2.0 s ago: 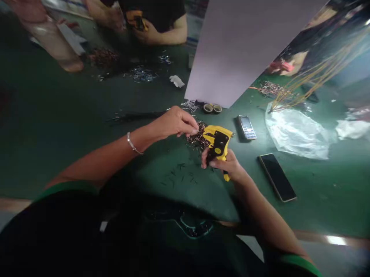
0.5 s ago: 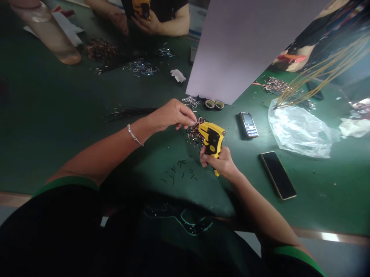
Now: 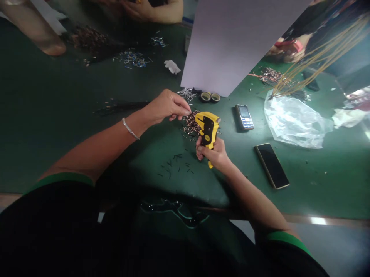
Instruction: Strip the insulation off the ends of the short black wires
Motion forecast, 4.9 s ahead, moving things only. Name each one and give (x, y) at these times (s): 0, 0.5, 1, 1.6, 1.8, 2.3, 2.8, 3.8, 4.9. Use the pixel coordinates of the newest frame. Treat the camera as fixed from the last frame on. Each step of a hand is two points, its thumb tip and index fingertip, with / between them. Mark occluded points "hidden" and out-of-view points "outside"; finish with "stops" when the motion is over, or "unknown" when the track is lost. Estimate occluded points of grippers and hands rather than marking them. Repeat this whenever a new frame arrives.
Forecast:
yellow and black wire stripper: (209, 130) (208, 129) (206, 129) (205, 132) (205, 132) (206, 131) (202, 134) (204, 134) (205, 135)

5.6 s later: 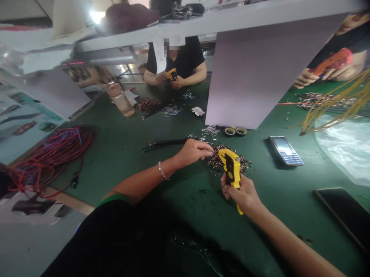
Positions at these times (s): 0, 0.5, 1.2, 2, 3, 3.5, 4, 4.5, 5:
yellow and black wire stripper: (231, 168) (231, 169) (230, 168) (234, 164) (249, 166) (246, 165) (248, 166) (241, 165) (238, 162)
short black wire: (214, 152) (214, 152) (213, 149) (212, 148) (223, 168) (221, 169) (214, 152) (211, 143) (206, 143)
left hand: (213, 154)/(214, 155) (213, 154)/(214, 155) (213, 150)/(214, 151) (210, 149)/(212, 150) (218, 168)/(216, 172) (213, 169)/(212, 173) (207, 152)/(206, 158) (205, 145)/(204, 152) (201, 143)/(205, 147)
right hand: (224, 186)/(223, 180) (224, 186)/(223, 180) (223, 187)/(222, 180) (225, 181)/(227, 176) (231, 181)/(232, 174) (230, 183)/(232, 176) (232, 182)/(234, 175) (230, 185)/(227, 171) (228, 182)/(224, 166)

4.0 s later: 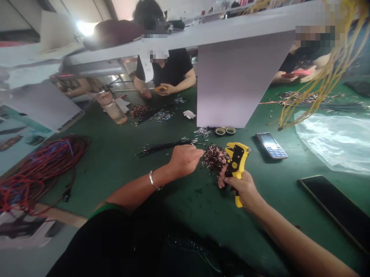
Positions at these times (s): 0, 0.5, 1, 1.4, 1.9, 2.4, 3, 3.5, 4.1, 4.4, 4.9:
yellow and black wire stripper: (236, 162) (230, 162) (228, 159) (227, 160) (228, 161) (228, 162) (228, 162) (227, 163) (225, 163) stops
short black wire: (205, 152) (201, 144) (197, 144) (200, 151) (208, 160) (212, 163) (214, 167) (214, 167) (214, 168) (214, 168) (212, 165)
left hand: (198, 153)/(198, 159) (196, 146)/(196, 153) (192, 144)/(196, 148) (195, 150)/(196, 156) (203, 159)/(204, 166) (206, 161)/(206, 170) (209, 166)/(209, 175) (209, 165)/(209, 175) (210, 166)/(208, 176) (208, 166)/(209, 175) (207, 164)/(208, 173)
right hand: (223, 179)/(224, 172) (221, 182)/(218, 169) (219, 179)/(216, 165) (219, 181)/(214, 166) (223, 184)/(215, 168) (224, 185)/(216, 170) (221, 182)/(218, 181) (219, 182)/(217, 181) (216, 179)/(217, 179) (215, 178)/(217, 179) (213, 175)/(217, 176)

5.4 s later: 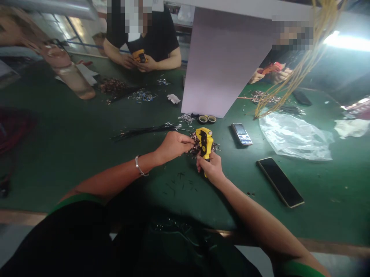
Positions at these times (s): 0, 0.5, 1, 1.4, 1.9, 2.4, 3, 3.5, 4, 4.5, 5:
yellow and black wire stripper: (205, 145) (211, 146) stops
short black wire: (194, 144) (196, 156) (198, 162) (199, 162) (200, 162) hidden hidden hidden hidden hidden (177, 163)
left hand: (191, 145)/(194, 145) (194, 157)/(196, 159) (195, 163)/(198, 165) (197, 163)/(200, 165) (198, 163)/(201, 166) (180, 152)/(176, 152) (150, 163)/(154, 161) (153, 156)/(148, 160) (147, 153)/(132, 168) (166, 158)/(159, 169) (175, 165)/(175, 178)
right hand: (196, 157)/(199, 156) (200, 158)/(201, 156) (201, 162)/(201, 158) stops

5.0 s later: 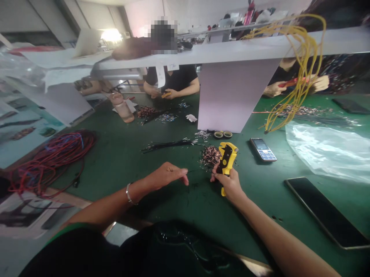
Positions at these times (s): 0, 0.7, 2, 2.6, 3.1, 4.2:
yellow and black wire stripper: (227, 160) (228, 160) (236, 159) (222, 162) (220, 164) (219, 166)
short black wire: (190, 171) (210, 177) (207, 168) (194, 147) (193, 149) (191, 152)
left hand: (188, 172)/(189, 184) (209, 178)/(208, 189) (203, 169)/(205, 172) (190, 148)/(192, 148) (191, 149)/(191, 149) (189, 151)/(190, 151)
right hand: (214, 174)/(216, 170) (214, 174)/(216, 170) (220, 172)/(221, 167) (215, 183)/(211, 172) (214, 186)/(208, 174) (210, 185)/(208, 179)

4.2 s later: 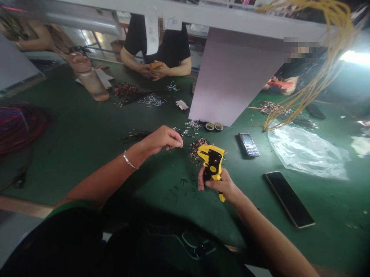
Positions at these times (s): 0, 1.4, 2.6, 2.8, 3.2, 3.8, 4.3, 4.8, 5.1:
right hand: (204, 184)/(200, 177) (198, 178)/(200, 179) (205, 179)/(202, 173) (206, 181)/(201, 172) (205, 185)/(199, 175) (204, 186)/(199, 177) (202, 184)/(198, 178) (199, 182)/(199, 180) (197, 182)/(199, 179)

